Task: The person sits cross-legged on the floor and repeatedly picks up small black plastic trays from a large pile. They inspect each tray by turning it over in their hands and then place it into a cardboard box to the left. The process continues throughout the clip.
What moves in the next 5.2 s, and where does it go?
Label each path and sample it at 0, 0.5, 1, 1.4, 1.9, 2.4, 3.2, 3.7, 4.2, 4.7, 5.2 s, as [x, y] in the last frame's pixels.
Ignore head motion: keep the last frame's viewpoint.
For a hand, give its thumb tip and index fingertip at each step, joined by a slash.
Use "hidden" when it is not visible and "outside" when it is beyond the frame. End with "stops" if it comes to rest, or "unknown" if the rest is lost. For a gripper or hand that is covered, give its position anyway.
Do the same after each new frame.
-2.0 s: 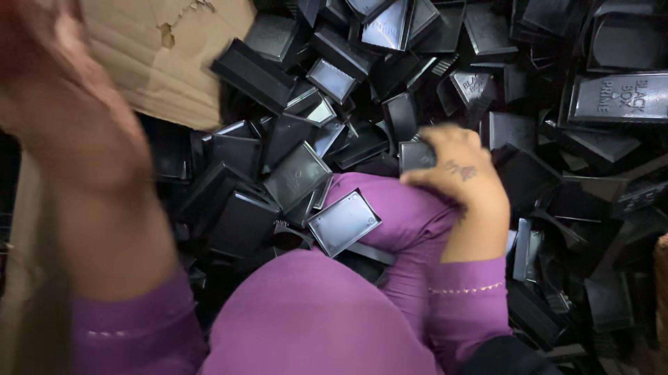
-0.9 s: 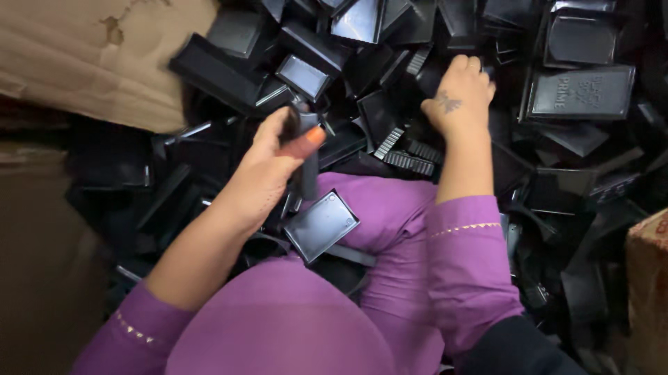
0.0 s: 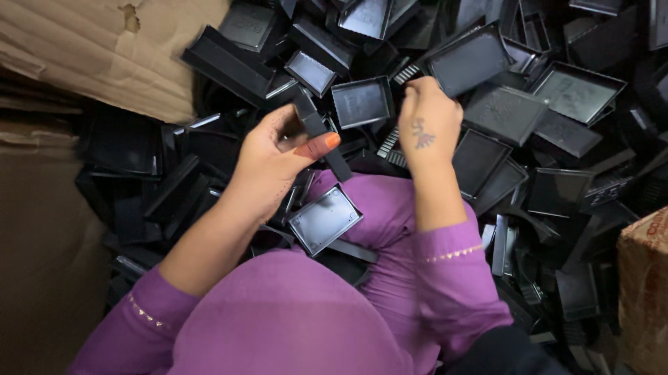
black plastic tray: [322, 133] [322, 136] [317, 118] [329, 142] [248, 53] hidden hidden hidden hidden hidden hidden
ribbed black plastic tray: [468, 60] [443, 72] [350, 125] [343, 135] [262, 49] hidden hidden hidden hidden hidden hidden
black plastic tray: hidden hidden hidden hidden [372, 128] [347, 121] [314, 143] [340, 142] hidden hidden hidden
black tray with embossed lettering: [504, 112] [504, 112] [504, 112] [504, 112] [504, 112] [504, 112] [487, 102] [351, 138] hidden hidden hidden
ribbed black plastic tray: [479, 162] [479, 162] [479, 162] [479, 162] [479, 162] [479, 162] [479, 162] [479, 162] [464, 169] [346, 151] [336, 143]
black plastic tray: hidden hidden hidden hidden hidden hidden hidden hidden hidden [405, 123] [365, 122]
left hand: [331, 141]/[321, 108] [333, 142]/[323, 121] [335, 151]/[319, 94] [343, 187]/[335, 106] [259, 101]/[208, 42] [322, 123]/[309, 100] [336, 159]/[315, 96] [351, 194]/[338, 103] [188, 103]/[33, 44] [359, 179]/[357, 144] [342, 148]/[321, 117]
right hand: [408, 89]/[410, 85] [383, 95]/[388, 86] [352, 168]/[366, 108] [354, 176]/[364, 109] [394, 109]/[411, 93] [343, 165]/[352, 149] [466, 122]/[520, 79] [356, 186]/[372, 111] [461, 145]/[488, 111] [391, 134]/[414, 98] [375, 130]/[382, 102]

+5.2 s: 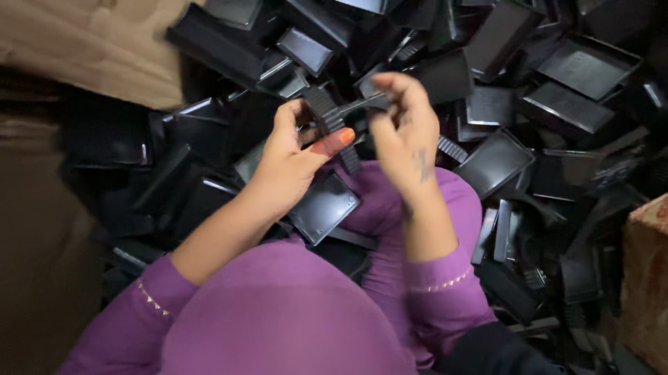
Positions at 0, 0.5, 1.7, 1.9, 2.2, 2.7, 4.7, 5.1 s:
black plastic tray: [363, 104] [357, 148] hidden hidden hidden hidden hidden hidden
glossy black plastic tray: [345, 95] [345, 95] [345, 95] [345, 95] [343, 109] [243, 80] hidden hidden
left hand: [339, 132]/[317, 101] [342, 174]/[331, 88] [309, 95]/outside unknown
right hand: [373, 113]/[381, 82] [357, 191]/[358, 108] [368, 146]/[394, 62] [345, 121]/[366, 75] [349, 106]/[351, 96] [305, 76]/[327, 38] [400, 82]/[468, 26] [307, 81]/[318, 59]

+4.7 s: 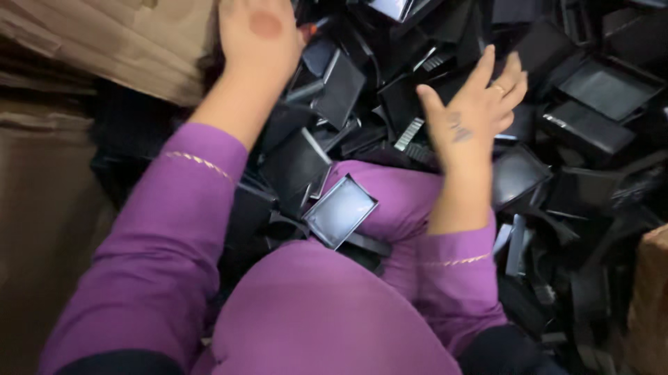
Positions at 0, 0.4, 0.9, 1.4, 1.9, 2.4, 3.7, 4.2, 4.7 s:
ribbed black plastic tray: hidden [313, 43] [282, 72] [367, 129] [391, 168] hidden hidden hidden hidden
black plastic tray: hidden hidden [367, 76] [397, 137] [403, 168] hidden hidden hidden hidden
glossy black plastic tray: hidden hidden [341, 90] [341, 90] [341, 90] [341, 90] [337, 58] [313, 131] [380, 144]
left hand: [312, 31]/outside [321, 91]/[280, 27] [307, 120]/[284, 70] [369, 172]/[378, 123] [379, 193]/[390, 169] [291, 42]/outside [335, 93]/[315, 33] [278, 41]/[276, 71] [375, 132]/[347, 103]
right hand: [421, 93]/[495, 43] [331, 87]/[343, 65] [355, 70]/[381, 47] [403, 80]/[390, 71] [457, 57]/[384, 117] [359, 101]/[360, 32] [360, 98]/[349, 40] [309, 163]/[320, 128] [460, 143]/[385, 133]

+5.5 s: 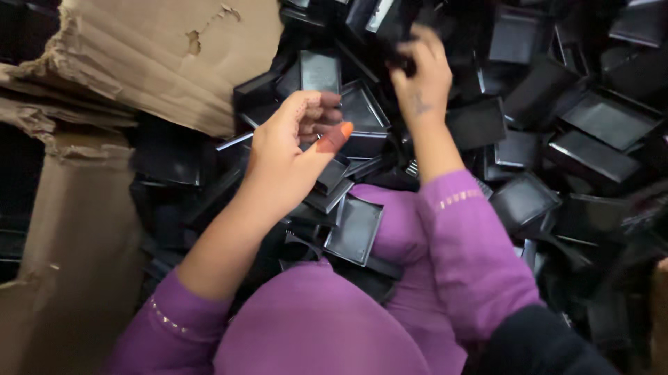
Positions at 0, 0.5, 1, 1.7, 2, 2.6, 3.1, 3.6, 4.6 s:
ribbed black plastic tray: hidden [346, 148] [300, 128] [363, 130] [361, 129] [363, 189] hidden hidden hidden
black plastic tray: hidden [406, 158] [350, 139] [384, 141] [378, 145] [373, 197] hidden hidden hidden
ribbed black plastic tray: hidden hidden hidden hidden hidden [415, 148] [415, 136] [395, 126] [396, 134]
black plastic tray: hidden hidden hidden hidden hidden hidden [348, 137] [370, 126] [372, 146]
left hand: [344, 130]/[331, 98] [358, 160]/[360, 126] [280, 95]/[303, 96] [374, 170]/[357, 111] [371, 174]/[354, 116] [346, 140]/[348, 130] [344, 110]/[328, 65] [367, 146]/[353, 124] [376, 180]/[372, 122]
right hand: [380, 58]/[397, 35] [340, 218]/[328, 208] [369, 146]/[378, 112] [380, 192]/[389, 130] [376, 199]/[387, 126] [404, 204]/[394, 161] [393, 156]/[435, 112] [396, 130]/[390, 107] [394, 191]/[411, 137]

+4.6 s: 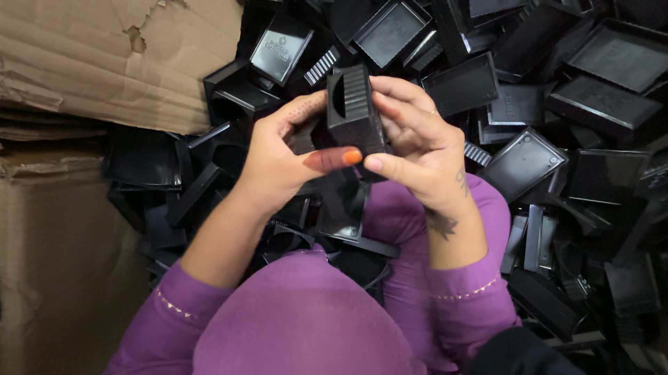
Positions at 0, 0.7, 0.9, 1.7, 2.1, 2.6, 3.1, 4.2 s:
black plastic tray: [332, 123] [118, 60] [268, 132] [306, 123] [292, 109] [283, 118] [391, 160] hidden
black plastic tray: hidden [348, 98] [343, 91] [328, 110] [318, 114] [304, 126] [391, 149] hidden
left hand: [347, 158]/[340, 96] [41, 89]/[117, 41] [209, 62]/[250, 70] [273, 94]/[300, 82] [274, 125]/[307, 65] [288, 146]/[306, 66] [366, 179]/[365, 134] [137, 61]/outside
right hand: [369, 168]/[378, 107] [347, 108]/[385, 72] [338, 111]/[373, 69] [311, 163]/[313, 110] [320, 186]/[327, 134] [307, 192]/[316, 136] [461, 142]/[415, 125] [475, 75]/[515, 50]

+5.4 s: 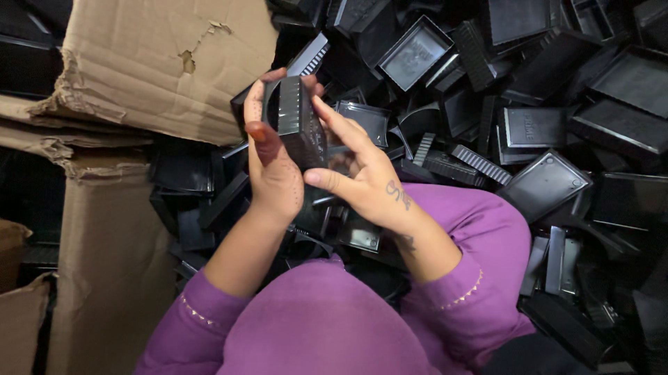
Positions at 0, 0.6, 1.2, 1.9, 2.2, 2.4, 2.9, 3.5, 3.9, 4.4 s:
black plastic tray: [297, 123] [376, 192] hidden hidden hidden hidden hidden hidden hidden hidden
black plastic tray: hidden hidden hidden [317, 131] [291, 136] [286, 128] [280, 113] [261, 110] hidden hidden
ribbed black plastic tray: hidden hidden hidden hidden [373, 91] [351, 144] [299, 115] [283, 115] hidden hidden
left hand: [244, 130]/[276, 72] [375, 205]/[378, 181] [351, 152]/[280, 78] [310, 159]/[317, 94] [262, 103]/[296, 89] [296, 113]/[349, 130] [268, 126]/[289, 92] [202, 119]/[268, 76] [364, 176]/[363, 147] [192, 89]/[62, 36]
right hand: [310, 183]/[317, 104] [400, 146]/[374, 167] [414, 114]/[404, 101] [388, 117]/[387, 105] [377, 116]/[390, 87] [377, 151]/[364, 101] [317, 166]/[314, 94] [302, 172]/[300, 109] [327, 161]/[324, 128] [349, 129]/[364, 85]

